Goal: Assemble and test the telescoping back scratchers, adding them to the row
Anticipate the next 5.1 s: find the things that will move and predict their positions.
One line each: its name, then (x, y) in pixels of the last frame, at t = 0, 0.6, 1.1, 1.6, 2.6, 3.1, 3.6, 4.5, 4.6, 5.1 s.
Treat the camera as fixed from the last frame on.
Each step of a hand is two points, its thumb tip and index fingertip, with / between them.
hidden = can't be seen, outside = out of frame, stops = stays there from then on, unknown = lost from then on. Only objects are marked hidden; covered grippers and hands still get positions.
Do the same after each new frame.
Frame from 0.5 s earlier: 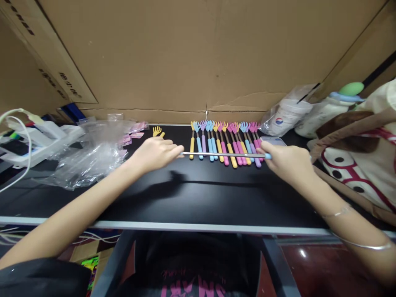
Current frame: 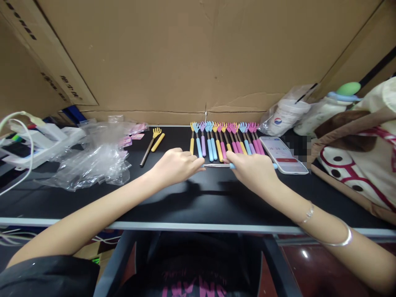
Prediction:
blue telescoping back scratcher: (223, 166) (227, 150) (224, 151) (218, 153) (221, 156) (224, 150) (221, 145) (225, 147) (225, 147) (224, 156)
left hand: (203, 166)/(191, 166) (137, 147)/(131, 146) (121, 145)/(113, 148) (159, 150)/(149, 152) (173, 157)/(161, 157) (143, 149)/(134, 147) (132, 144)/(125, 145) (131, 146)/(129, 143) (130, 146)/(129, 143) (159, 156)/(154, 158)
right hand: (232, 159)/(231, 161) (307, 145)/(317, 150) (312, 148)/(320, 149) (271, 156)/(269, 153) (260, 150)/(267, 153) (289, 144)/(303, 151) (300, 143)/(310, 146) (303, 150)/(312, 149) (303, 149)/(312, 150) (277, 154)/(284, 156)

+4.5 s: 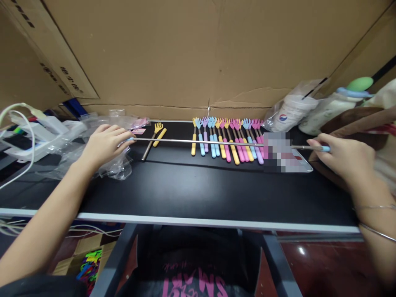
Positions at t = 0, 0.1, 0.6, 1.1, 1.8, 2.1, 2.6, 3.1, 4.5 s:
blue telescoping back scratcher: (228, 144) (228, 144) (227, 152) (227, 159) (219, 158) (218, 143) (223, 142) (224, 145) (222, 148)
left hand: (132, 141)/(130, 138) (132, 141)/(131, 138) (161, 151)/(155, 153) (200, 161)/(190, 162) (192, 157)/(183, 157) (140, 139)/(134, 139) (122, 136)/(114, 137) (123, 137)/(120, 138) (174, 149)/(161, 151)
right hand: (308, 147)/(318, 147) (309, 146)/(317, 147) (281, 151)/(288, 154) (238, 153)/(239, 155) (233, 158)/(239, 160) (289, 144)/(299, 150) (316, 155)/(323, 154) (313, 156)/(317, 157) (265, 150)/(274, 152)

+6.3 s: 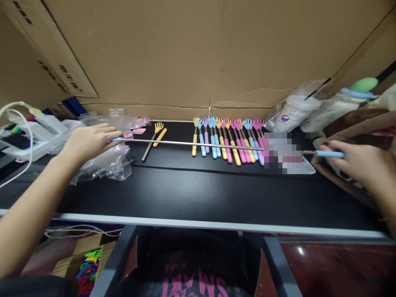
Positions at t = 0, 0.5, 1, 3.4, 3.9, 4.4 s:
blue telescoping back scratcher: (224, 146) (224, 146) (225, 149) (225, 169) stops
left hand: (121, 140)/(119, 139) (122, 138)/(115, 139) (158, 144)/(151, 146) unknown
right hand: (318, 159)/(325, 148) (322, 154)/(330, 149) (294, 149)/(302, 152) (222, 170)/(229, 171) stops

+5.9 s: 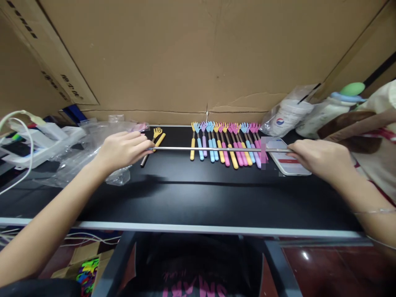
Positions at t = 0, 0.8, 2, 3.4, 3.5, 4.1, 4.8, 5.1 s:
blue telescoping back scratcher: (224, 149) (224, 145) (229, 151) (226, 152) (226, 152) (225, 157) (218, 163) (219, 162)
left hand: (152, 151)/(149, 148) (121, 142)/(122, 141) (128, 149)/(124, 146) (123, 145)/(127, 142) (124, 147)/(128, 144) (147, 150)/(146, 153) (198, 163)/(193, 165) (190, 161)/(186, 161)
right hand: (284, 153)/(290, 152) (311, 150)/(321, 151) (330, 148)/(339, 148) (322, 150)/(331, 149) (320, 151)/(329, 150) (290, 158)/(287, 155) (227, 160)/(223, 160) (236, 159)/(232, 158)

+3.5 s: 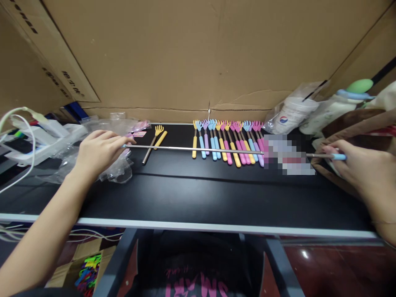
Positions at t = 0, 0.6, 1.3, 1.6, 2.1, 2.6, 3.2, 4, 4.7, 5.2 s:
blue telescoping back scratcher: (229, 151) (227, 156) (220, 162) (222, 161) (227, 151) (234, 146) (226, 148) (232, 153) (231, 153) (227, 154)
left hand: (126, 145)/(130, 142) (149, 148)/(148, 152) (200, 162)/(196, 163) (193, 159)/(188, 160) (155, 145)/(150, 148) (152, 142)/(146, 143) (119, 139)/(115, 143) (126, 146)/(126, 145) (127, 147)/(127, 145) (146, 148)/(147, 151)
right hand: (325, 151)/(334, 149) (294, 158)/(291, 154) (229, 159)/(226, 159) (239, 157)/(235, 156) (295, 145)/(299, 148) (319, 148)/(314, 144) (332, 155)/(330, 148) (328, 151)/(331, 153) (333, 147)/(338, 150) (291, 151)/(292, 151)

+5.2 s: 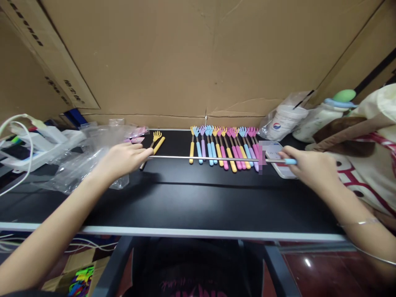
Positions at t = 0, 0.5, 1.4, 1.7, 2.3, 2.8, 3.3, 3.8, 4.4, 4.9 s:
blue telescoping back scratcher: (223, 159) (222, 166) (219, 159) (223, 154) (219, 150) (220, 153) (220, 154) (219, 157) (220, 156) (222, 151)
left hand: (143, 154)/(145, 156) (188, 165)/(182, 166) (174, 158)/(163, 159) (154, 152)/(143, 151) (119, 147)/(108, 149) (122, 150)/(119, 146) (116, 148)/(120, 145) (120, 152)/(120, 154) (160, 151)/(163, 153) (161, 147)/(162, 146)
right hand: (284, 156)/(285, 156) (246, 162)/(241, 162) (256, 159)/(267, 161) (286, 153)/(296, 156) (312, 153)/(319, 153) (317, 154)/(329, 157) (321, 153)/(331, 156) (312, 159)/(320, 160) (262, 158)/(266, 157) (268, 152)/(277, 151)

